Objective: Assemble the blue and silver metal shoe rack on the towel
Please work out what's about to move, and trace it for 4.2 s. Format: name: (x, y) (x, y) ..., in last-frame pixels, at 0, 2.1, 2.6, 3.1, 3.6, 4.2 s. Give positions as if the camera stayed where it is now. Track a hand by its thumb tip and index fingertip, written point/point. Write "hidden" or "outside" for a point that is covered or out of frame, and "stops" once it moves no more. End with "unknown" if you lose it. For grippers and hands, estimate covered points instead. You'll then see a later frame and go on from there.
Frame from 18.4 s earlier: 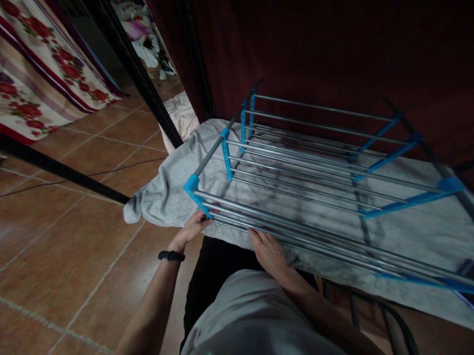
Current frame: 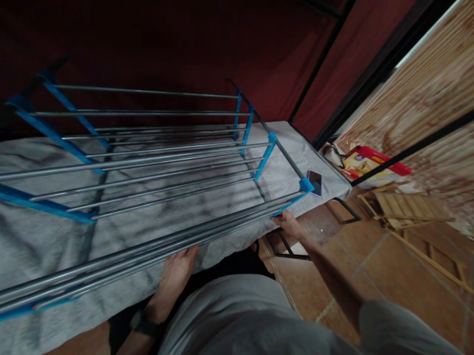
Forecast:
blue and silver metal shoe rack: (174, 173) (168, 175) (186, 181) stops
left hand: (194, 252)/(201, 244) (194, 253)/(200, 244) (94, 314)/(103, 303) (61, 321)/(60, 297) (73, 313)/(74, 300) (79, 310)/(75, 301)

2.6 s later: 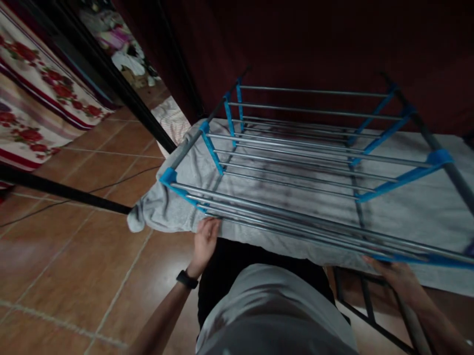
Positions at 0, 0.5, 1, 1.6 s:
left hand: (217, 227)/(220, 224) (203, 219)/(205, 207) (208, 219)/(209, 213) (212, 220)/(210, 213)

